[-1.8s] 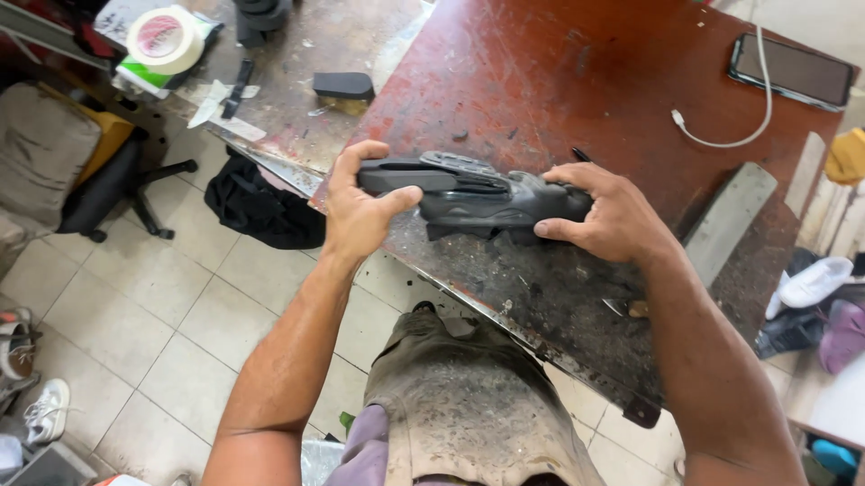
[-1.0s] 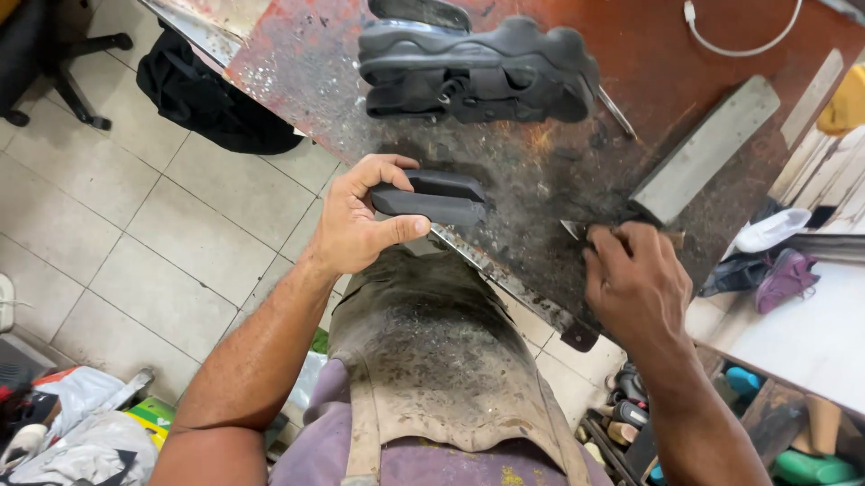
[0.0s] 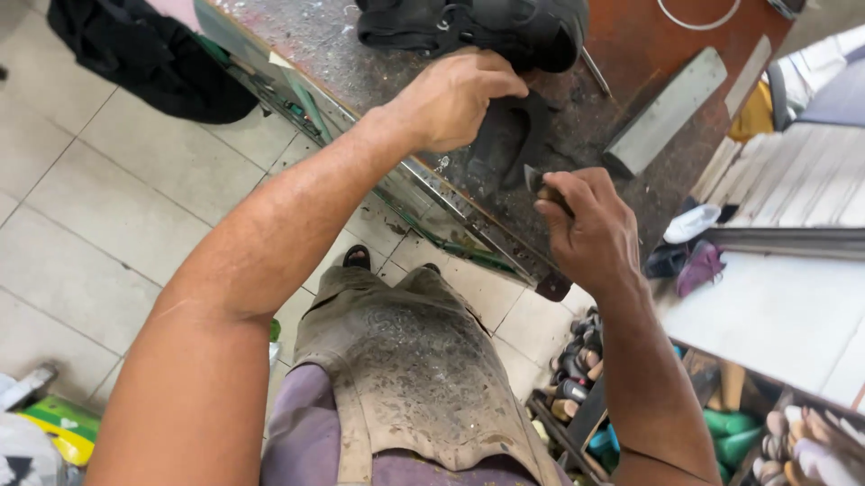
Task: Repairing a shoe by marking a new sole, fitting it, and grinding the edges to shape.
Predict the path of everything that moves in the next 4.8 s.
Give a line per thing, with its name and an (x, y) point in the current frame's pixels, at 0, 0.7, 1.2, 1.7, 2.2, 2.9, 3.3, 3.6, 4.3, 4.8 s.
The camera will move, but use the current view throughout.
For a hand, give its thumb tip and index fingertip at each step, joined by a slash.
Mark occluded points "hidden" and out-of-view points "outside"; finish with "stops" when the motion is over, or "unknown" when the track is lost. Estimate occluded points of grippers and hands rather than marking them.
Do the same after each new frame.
black U-shaped heel wedge: (506, 135) (510, 106) (510, 104) stops
wooden-handled knife: (549, 193) (484, 153) (473, 160) (472, 161) (473, 162) (483, 154) (485, 155) (475, 157) (483, 154) (476, 157)
left hand: (477, 96)/(525, 91) (503, 136)/(508, 97) (506, 134)/(509, 95) (503, 135)/(508, 95) stops
right hand: (544, 202)/(548, 178) (494, 154)/(503, 150) (487, 153)/(498, 150) (485, 156)/(499, 155) (482, 163)/(500, 160) (490, 152)/(506, 153) (488, 158)/(506, 157) (481, 160)/(496, 157) (487, 157)/(505, 158) (481, 159)/(496, 160)

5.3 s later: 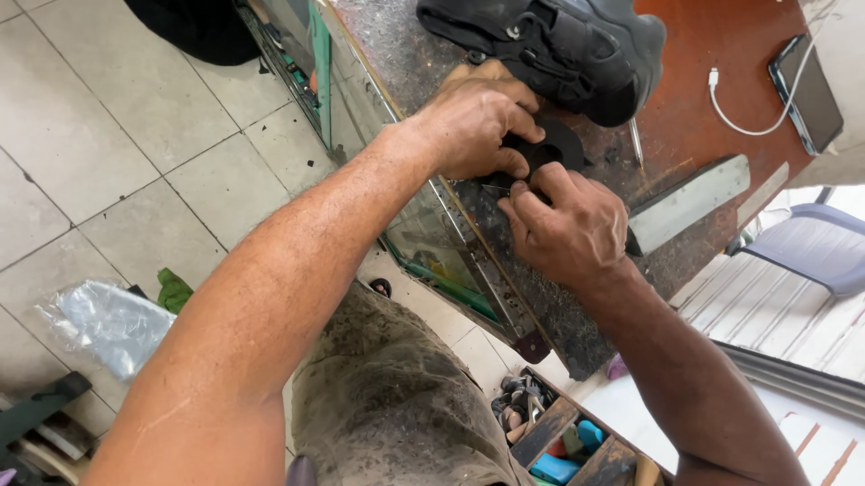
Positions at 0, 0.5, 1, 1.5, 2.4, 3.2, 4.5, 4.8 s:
right hand: (502, 194)/(520, 198) (500, 198)/(519, 200) (498, 200)/(516, 204) (517, 191)/(538, 199) (503, 191)/(528, 202) (502, 193)/(530, 206) (498, 188)/(517, 198) (494, 185)/(511, 198)

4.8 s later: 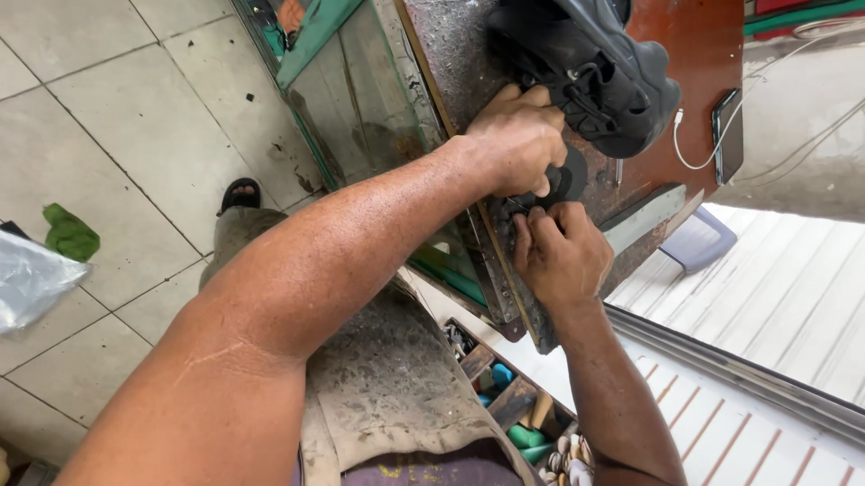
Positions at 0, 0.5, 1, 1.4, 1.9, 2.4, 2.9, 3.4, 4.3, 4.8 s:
black chunky shoe: (588, 74) (588, 74) (588, 74) (588, 74) (588, 74) (588, 74) (588, 74) (587, 64) (557, 130) (558, 116)
black U-shaped heel wedge: (562, 178) (564, 178) (565, 179) (551, 194) (578, 218) (656, 261) (567, 189) (613, 65) (565, 109) (573, 85)
wooden-handled knife: (519, 209) (520, 211) (519, 207) (526, 243) (568, 295) (727, 339) (613, 209) (635, 229) stops
left hand: (540, 193)/(551, 177) (549, 198)/(551, 169) (546, 200)/(550, 179) (546, 195)/(558, 168) (555, 226)/(565, 209) (642, 267)/(635, 245) (551, 216)/(558, 182) (588, 98)/(571, 71) (555, 122)/(563, 92) (576, 81)/outside
right hand: (524, 212)/(537, 225) (519, 214)/(532, 218) (517, 209)/(535, 222) (525, 251)/(543, 258) (550, 294)/(570, 282) (656, 286)/(708, 263) (570, 217)/(615, 189) (628, 110)/(711, 81) (558, 191)/(613, 156) (570, 185)/(615, 148)

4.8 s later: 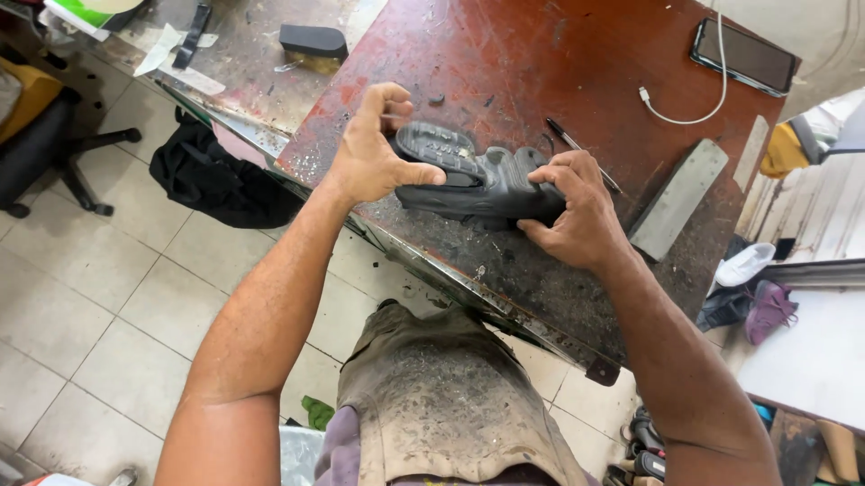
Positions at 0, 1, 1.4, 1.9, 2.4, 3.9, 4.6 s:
black chunky shoe: (484, 184) (480, 175) (426, 220) (401, 293) (407, 307) (427, 310) (432, 303)
black U-shaped heel wedge: (449, 177) (440, 167) (338, 163) (355, 216) (362, 220) (427, 267) (441, 213)
left hand: (442, 177)/(406, 103) (433, 176)/(411, 99) (371, 218)/(365, 129) (339, 263)/(389, 206) (354, 247)/(382, 217) (430, 257)/(463, 216) (463, 243)/(462, 195)
right hand: (525, 223)/(532, 179) (524, 214)/(532, 175) (445, 297)/(457, 283) (432, 246)/(422, 236) (444, 244)/(391, 237) (454, 286)/(464, 214) (450, 252)/(459, 213)

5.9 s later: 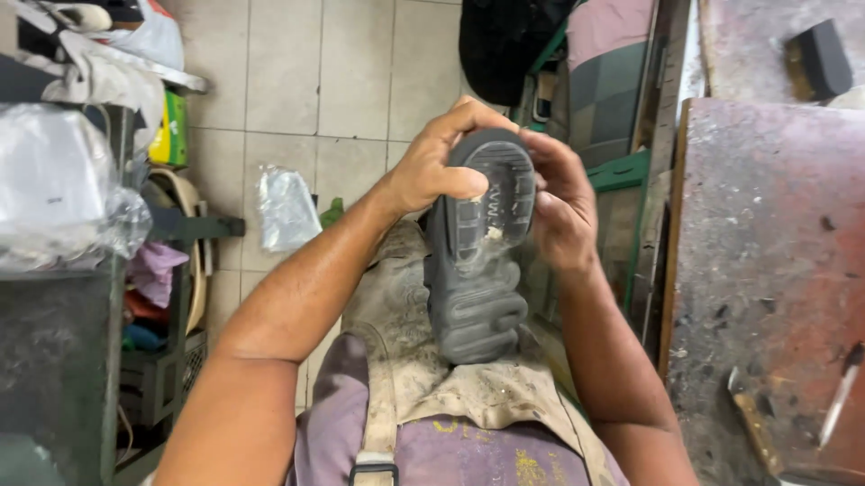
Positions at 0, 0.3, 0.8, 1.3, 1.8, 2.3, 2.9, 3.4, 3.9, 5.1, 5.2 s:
black chunky shoe: (480, 250) (404, 292) (317, 321) (242, 345) (132, 397) (192, 407) (251, 380) (250, 383) (283, 355) (287, 347) (268, 357)
black U-shaped heel wedge: (473, 139) (425, 222) (291, 250) (237, 271) (124, 293) (196, 312) (240, 273) (258, 297) (297, 287) (293, 297) (275, 310)
left hand: (486, 191)/(517, 124) (362, 226)/(373, 161) (266, 243)/(264, 197) (224, 251)/(237, 205) (100, 363)/(82, 267) (184, 372)/(165, 296) (235, 345)/(245, 260) (276, 332)/(252, 262) (263, 359)/(275, 233) (293, 273)/(304, 207) (261, 293)/(286, 206)
right hand: (540, 201)/(535, 139) (432, 272)/(431, 188) (275, 288)/(241, 215) (184, 318)/(174, 236) (193, 355)/(177, 281) (244, 383)/(242, 305) (300, 325)/(288, 261) (301, 335)/(289, 285) (352, 342)/(347, 247) (315, 335)/(319, 299) (303, 352)/(313, 306)

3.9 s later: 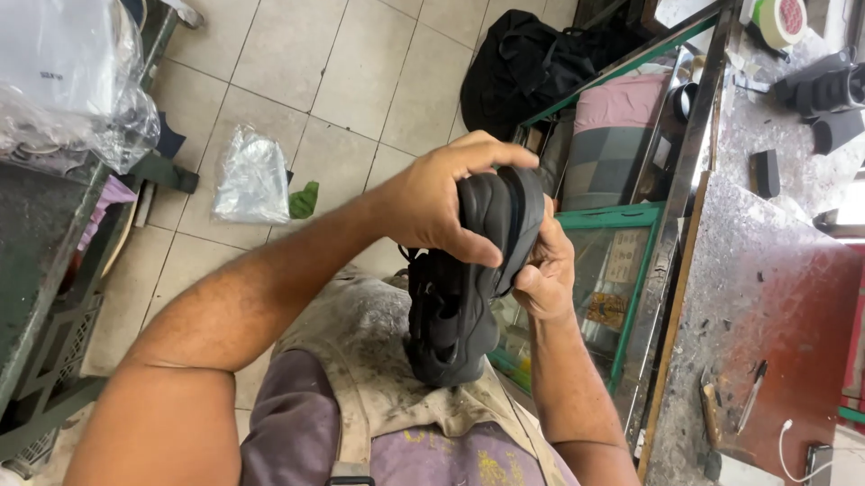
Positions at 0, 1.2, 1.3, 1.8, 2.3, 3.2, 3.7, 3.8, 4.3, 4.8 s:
black chunky shoe: (462, 277) (444, 276) (441, 278) (443, 301) (433, 287) (432, 293) (427, 288) (426, 287) (448, 277) (473, 275)
black U-shaped heel wedge: (503, 216) (465, 230) (463, 235) (435, 232) (436, 249) (456, 257) (455, 254) (457, 253) (487, 251) (513, 252)
left hand: (501, 263)/(529, 161) (482, 207)/(490, 155) (478, 212)/(505, 146) (448, 291)/(491, 207) (456, 220)/(462, 198) (475, 224)/(464, 203) (473, 224)/(462, 200) (481, 222)/(470, 196) (514, 222)/(519, 186) (545, 220)/(544, 189)
right hand: (518, 278)/(529, 197) (496, 264)/(485, 238) (487, 276)/(484, 242) (453, 331)/(467, 275) (461, 291)/(466, 247) (475, 291)/(481, 249) (464, 292)/(481, 263) (464, 290)/(483, 263) (486, 287)/(507, 263) (508, 284)/(525, 262)

